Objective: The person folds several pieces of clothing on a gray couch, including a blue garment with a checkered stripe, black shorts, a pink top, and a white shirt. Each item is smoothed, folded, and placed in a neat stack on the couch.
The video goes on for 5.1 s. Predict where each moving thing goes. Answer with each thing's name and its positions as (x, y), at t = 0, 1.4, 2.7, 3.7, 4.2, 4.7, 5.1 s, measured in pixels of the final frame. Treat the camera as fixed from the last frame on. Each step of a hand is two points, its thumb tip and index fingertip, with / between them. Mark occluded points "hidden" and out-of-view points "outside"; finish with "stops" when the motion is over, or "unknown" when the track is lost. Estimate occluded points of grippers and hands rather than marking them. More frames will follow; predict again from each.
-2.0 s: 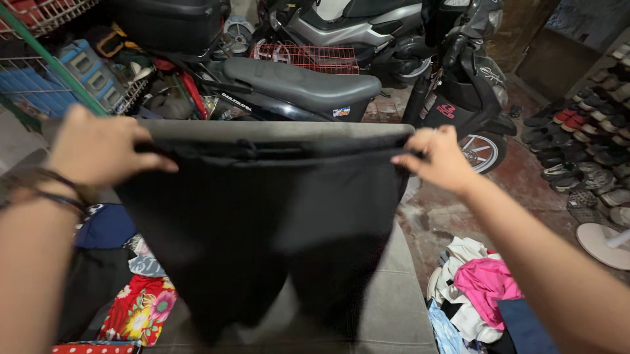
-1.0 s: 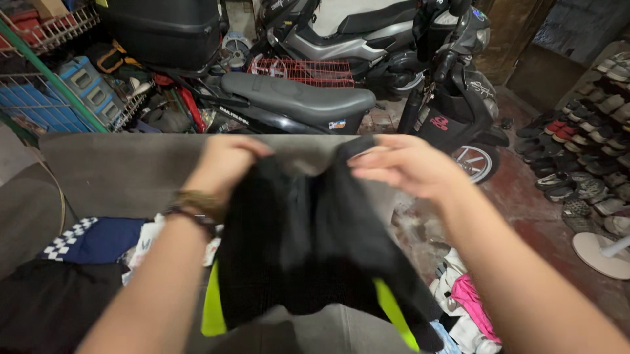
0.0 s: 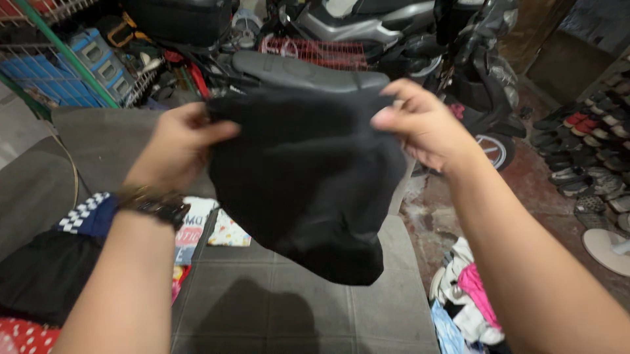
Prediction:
black shorts with neon green stripes: (307, 177) (301, 268) (304, 286) (303, 278) (306, 279) (301, 257) (300, 264)
left hand: (232, 130)/(228, 117) (257, 260)/(275, 268) (270, 307)/(265, 316) (262, 286)/(252, 308) (256, 338)/(252, 322) (263, 244)/(253, 242) (271, 262)/(255, 281)
right hand: (375, 126)/(377, 107) (356, 255)/(349, 258) (334, 312)/(357, 308) (335, 280)/(355, 280) (361, 315)/(355, 306) (340, 239)/(350, 234) (329, 259)/(341, 261)

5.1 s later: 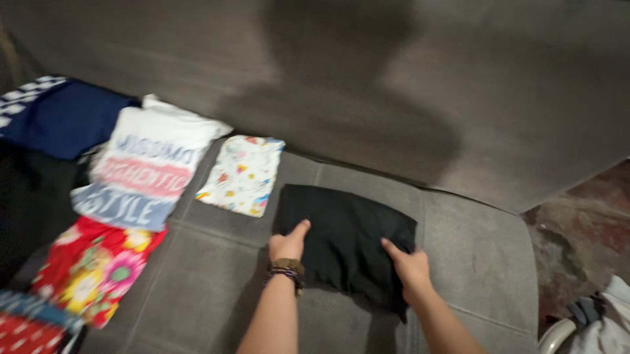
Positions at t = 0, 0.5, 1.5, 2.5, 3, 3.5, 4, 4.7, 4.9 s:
black shorts with neon green stripes: (346, 244) (310, 287) (229, 299) (336, 197) (337, 202) (353, 214) stops
left hand: (306, 225)/(281, 237) (256, 288)/(231, 287) (184, 296)/(159, 286) (296, 186)/(279, 161) (295, 220)/(302, 193) outside outside outside outside
right hand: (386, 245)/(399, 247) (349, 296)/(370, 299) (272, 300)/(289, 274) (385, 199)/(410, 187) (361, 272)/(383, 227) outside outside outside outside

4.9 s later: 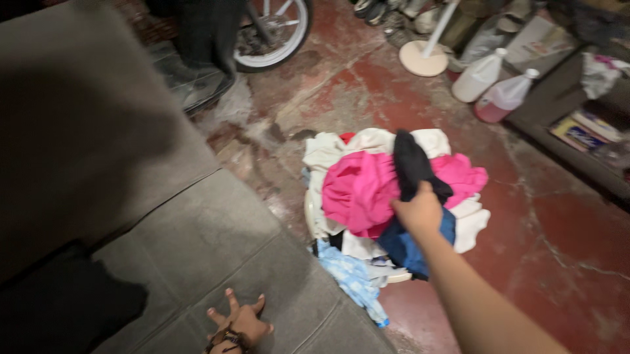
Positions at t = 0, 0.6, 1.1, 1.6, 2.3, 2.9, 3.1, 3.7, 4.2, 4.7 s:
black shorts with blue lining: (418, 202) (414, 207) (406, 230) (347, 267) hidden hidden hidden hidden hidden outside
left hand: (271, 329)/(263, 297) (293, 320)/(272, 303) (303, 249)/(317, 251) (318, 278)/(329, 268) unknown
right hand: (394, 201)/(422, 184) (384, 221)/(395, 200) (379, 254)/(390, 222) (369, 254)/(375, 241) outside unknown

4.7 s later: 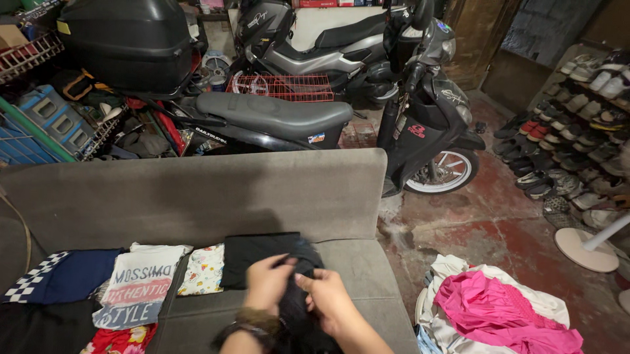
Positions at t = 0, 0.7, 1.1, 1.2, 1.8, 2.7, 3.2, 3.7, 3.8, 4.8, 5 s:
black shorts with blue lining: (300, 305) (304, 285) (314, 287) (317, 285) (307, 285) (296, 294) (315, 281) (310, 284) (306, 289) (272, 288) (286, 262)
left hand: (289, 257)/(285, 250) (308, 266)/(302, 249) (315, 287)/(313, 271) (307, 278)/(309, 260) (278, 290)/(285, 271) (304, 249)/(316, 261) (294, 257)/(293, 257) (278, 260)/(298, 255) (277, 265)/(294, 264) (235, 210)/(231, 205) (240, 245)/(240, 215)
right hand: (296, 269)/(294, 275) (311, 270)/(302, 271) (337, 257)/(318, 256) (336, 263)/(321, 263) (337, 247)/(347, 215) (305, 284)/(301, 272) (322, 261)/(310, 261) (321, 267)/(298, 273) (326, 259)/(298, 265) (344, 248)/(359, 224) (353, 205)/(364, 191)

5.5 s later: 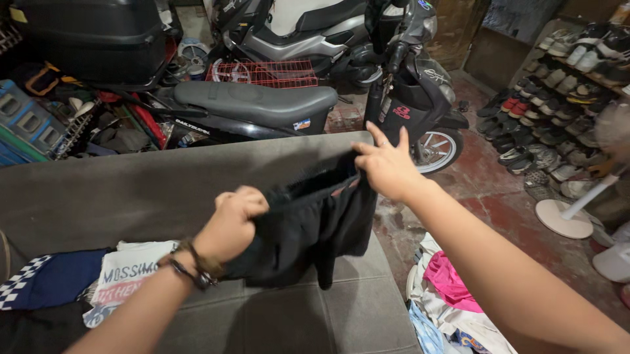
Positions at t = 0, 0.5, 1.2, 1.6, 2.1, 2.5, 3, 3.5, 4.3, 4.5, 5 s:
black shorts with blue lining: (307, 226) (290, 261) (290, 209) (300, 256) (307, 231) (320, 229) (347, 223) (346, 276) (348, 301) (345, 297) (346, 310)
left hand: (249, 219)/(267, 214) (220, 202)/(228, 197) (204, 183)/(210, 169) (315, 173)/(297, 165) (261, 186)/(252, 170) (265, 185)/(267, 167) (298, 172)/(307, 150) (301, 320)/(318, 308) (307, 303)/(305, 306) (296, 329)/(298, 318) (308, 336)/(305, 333)
right hand: (374, 176)/(363, 171) (357, 216)/(355, 202) (381, 164)/(382, 154) (322, 161)/(321, 155) (326, 189)/(329, 167) (352, 181)/(352, 158) (372, 179)/(370, 165) (398, 325)/(370, 310) (371, 294)/(375, 293) (382, 307)/(387, 286) (403, 341)/(397, 330)

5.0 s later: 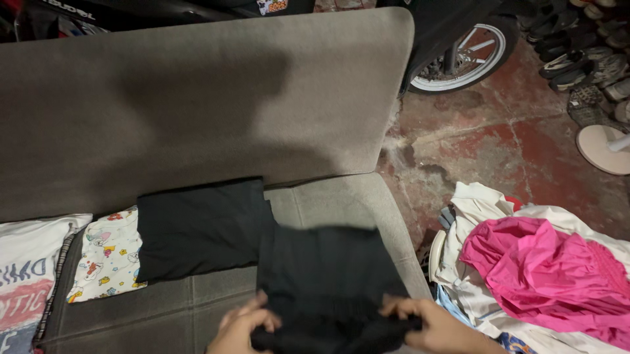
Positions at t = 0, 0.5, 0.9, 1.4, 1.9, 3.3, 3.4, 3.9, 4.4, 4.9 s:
black shorts with blue lining: (330, 287) (331, 266) (324, 266) (215, 210) (196, 232) (213, 179) stops
pink garment: (546, 275) (546, 275) (546, 275) (546, 275) (546, 275) (405, 256) (401, 243) (277, 237) (222, 257) (185, 60)
left hand: (277, 324)/(272, 321) (325, 266)/(316, 238) (301, 261)/(259, 250) (161, 202)/(126, 206) (220, 234)/(193, 208) (491, 217)/(501, 245) (475, 231)/(478, 229) (208, 233)/(200, 186) outside outside
right hand: (408, 330)/(399, 315) (327, 264)/(333, 233) (343, 248)/(376, 225) (258, 196)/(278, 168) (219, 244)/(233, 199) (576, 268)/(540, 246) (540, 250)/(506, 224) (337, 278)/(338, 221) (211, 265)/(215, 217) (259, 203)/(243, 136)

